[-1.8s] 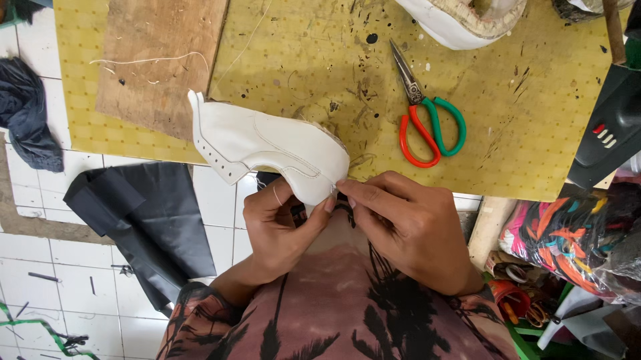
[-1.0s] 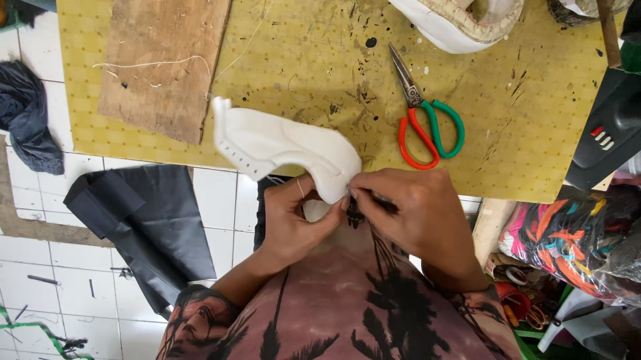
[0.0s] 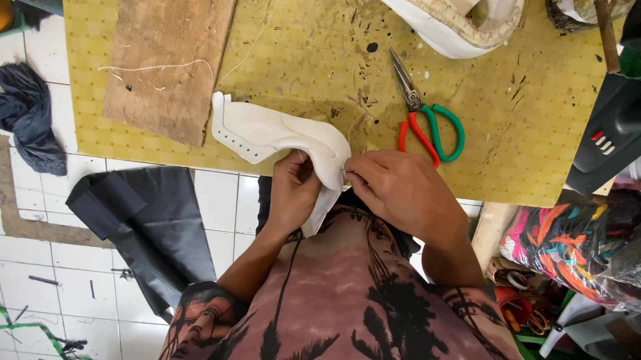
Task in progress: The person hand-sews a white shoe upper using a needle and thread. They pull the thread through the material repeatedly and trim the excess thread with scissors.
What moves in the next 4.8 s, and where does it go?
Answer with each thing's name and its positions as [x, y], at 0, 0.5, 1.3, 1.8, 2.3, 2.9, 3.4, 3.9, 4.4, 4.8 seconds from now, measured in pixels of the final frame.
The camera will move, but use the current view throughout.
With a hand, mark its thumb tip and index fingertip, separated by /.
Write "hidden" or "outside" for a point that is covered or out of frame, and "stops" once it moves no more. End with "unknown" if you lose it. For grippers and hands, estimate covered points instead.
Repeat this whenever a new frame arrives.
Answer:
white shoe upper: [290, 135] [292, 130] [290, 127] [291, 122] [289, 123] [289, 126] [283, 125] [242, 139] [234, 148] [291, 132]
sewing awl needle: [345, 175] hidden hidden hidden hidden [384, 178] hidden hidden hidden hidden
white sewing thread: [301, 157] [356, 134] [304, 161] [301, 162] [300, 154] [353, 157] [305, 162] [327, 156] [323, 170] [350, 155]
left hand: [330, 155]/[334, 162] [329, 151]/[328, 159] [330, 163]/[323, 178] [332, 165]/[335, 160] [340, 178]/[319, 172] [339, 171]/[309, 174] [331, 170]/[303, 179] [324, 180]/[299, 196] [324, 182]/[293, 197] [327, 184]/[292, 196]
right hand: [349, 173]/[355, 176] [352, 167]/[357, 171] [356, 165]/[361, 177] [353, 160]/[356, 169] [351, 155]/[351, 162] [373, 149]/[371, 155] [359, 192]/[345, 172] [336, 176]/[326, 168] [333, 211]/[327, 183] [357, 197]/[353, 156]

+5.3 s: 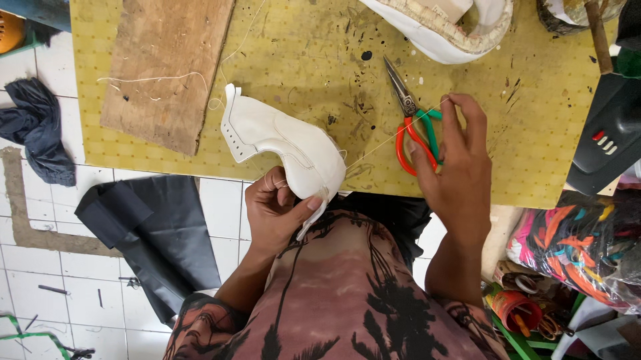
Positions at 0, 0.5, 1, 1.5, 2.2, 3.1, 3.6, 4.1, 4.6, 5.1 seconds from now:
white shoe upper: [288, 140] [297, 145] [301, 148] [307, 149] [312, 142] [307, 175] [299, 175] [297, 174] [297, 174] [287, 159]
white sewing thread: [381, 146] [349, 159] [289, 188] [277, 189] [295, 182] [254, 94] [250, 96] [250, 94] [250, 91] [272, 210]
left hand: [322, 199]/[283, 207] [323, 206]/[284, 211] [320, 209]/[288, 210] [251, 181]/[253, 194] [330, 202]/[333, 186] [339, 215]/[337, 201] [328, 220]/[327, 206] [329, 216]/[329, 206] [325, 216]/[330, 198] [329, 217]/[313, 197]
right hand: [413, 143]/[444, 100] [355, 185]/[358, 142] [341, 196]/[345, 146] [347, 195]/[353, 145] [355, 182]/[356, 149] [361, 190]/[357, 195] [353, 193]/[349, 202] [353, 195]/[350, 202] [351, 193]/[348, 200] [391, 185]/[376, 158]

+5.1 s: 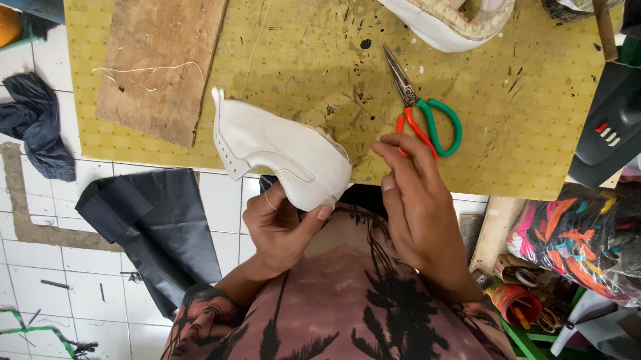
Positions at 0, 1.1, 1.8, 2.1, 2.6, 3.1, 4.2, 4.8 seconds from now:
white shoe upper: [283, 149] [275, 154] [269, 154] [264, 155] [259, 154] [265, 141] [291, 140] [285, 125]
sewing awl needle: hidden [338, 194] [338, 195] hidden hidden hidden [347, 167] [354, 164]
white sewing thread: [269, 201] [271, 206] [272, 209] [274, 209] [283, 208] [293, 193] [352, 145] [290, 163]
left hand: [327, 208]/[311, 187] [333, 206]/[319, 196] [334, 206]/[319, 201] [337, 208]/[321, 193] [343, 210]/[331, 204] [347, 200]/[338, 183] [297, 157]/[302, 165] [328, 162]/[326, 168]
right hand: [390, 174]/[374, 146] [363, 208]/[345, 188] [365, 209]/[342, 189] [360, 205]/[343, 189] [356, 198]/[345, 193] [356, 182]/[347, 182] [362, 166]/[359, 175] [347, 158]/[346, 164]

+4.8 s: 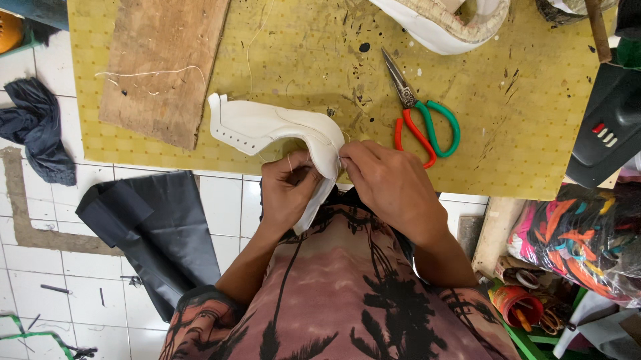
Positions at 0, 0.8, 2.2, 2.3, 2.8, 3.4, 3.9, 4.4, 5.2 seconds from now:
white shoe upper: [285, 125] [281, 120] [283, 114] [289, 115] [318, 113] [316, 134] [314, 141] [315, 144] [319, 128]
white sewing thread: [290, 163] [346, 155] [269, 152] [359, 137] [294, 159] [287, 106] [281, 56] [281, 58] [296, 165]
left hand: [328, 161]/[327, 167] [336, 164]/[307, 177] [312, 174]/[273, 175] [312, 178]/[272, 177] [321, 187]/[289, 182] [336, 183]/[340, 167] [335, 190]/[330, 176] [331, 191]/[323, 187] [339, 183]/[334, 156]
right hand: [347, 157]/[347, 163] [367, 157]/[360, 162] [351, 179]/[330, 157] [373, 162]/[372, 131] [346, 177]/[354, 132] [359, 164]/[362, 156] [368, 163]/[370, 171] [370, 166]/[374, 175] [374, 156]/[378, 164]

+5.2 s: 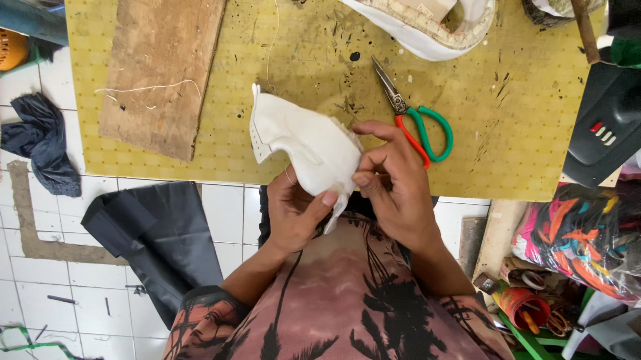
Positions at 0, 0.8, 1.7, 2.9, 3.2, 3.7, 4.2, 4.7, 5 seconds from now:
white shoe upper: [309, 139] [291, 142] [285, 140] [280, 146] [280, 145] [281, 145] [273, 144] [268, 139] [269, 136]
white sewing thread: [288, 175] [290, 186] [284, 186] [279, 194] [280, 195] [277, 195] [276, 195] [284, 192] [290, 189]
left hand: [331, 192]/[326, 165] [346, 187]/[332, 179] [335, 186]/[326, 181] [334, 193]/[323, 190] [332, 195]/[323, 192] [332, 195]/[323, 193] [331, 193]/[322, 189] [334, 185]/[326, 190] [333, 180]/[325, 194]
right hand: [361, 166]/[366, 173] [352, 185]/[348, 172] [372, 194]/[360, 153] [360, 199]/[344, 179] [362, 198]/[343, 180] [361, 199]/[343, 179] [361, 198]/[344, 184] [355, 186]/[346, 187] [352, 178]/[349, 184]

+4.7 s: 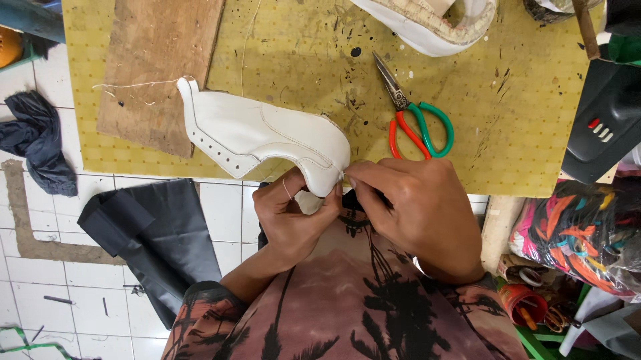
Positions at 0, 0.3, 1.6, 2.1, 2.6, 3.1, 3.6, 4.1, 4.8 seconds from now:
white shoe upper: [268, 134] [270, 131] [300, 118] [293, 118] [289, 115] [286, 121] [296, 124] [283, 134] [294, 123]
sewing awl needle: hidden hidden hidden hidden [373, 148] hidden hidden hidden [384, 175]
white sewing thread: [285, 188] [292, 184] [306, 147] [299, 147] [353, 142] [345, 158] [301, 154] [314, 157] [354, 144]
left hand: [335, 181]/[327, 186] [334, 175]/[327, 190] [339, 152]/[335, 161] [332, 150]/[335, 152] [340, 152]/[320, 160] [339, 164]/[324, 162] [349, 175]/[320, 159] [349, 171]/[334, 159] [306, 152]/[305, 148]
right hand: [357, 181]/[348, 182] [353, 173]/[351, 179] [360, 149]/[362, 156] [355, 142]/[355, 148] [370, 144]/[363, 149] [360, 183]/[343, 152] [360, 174]/[343, 108] [358, 165]/[377, 84] [376, 147]/[374, 133]

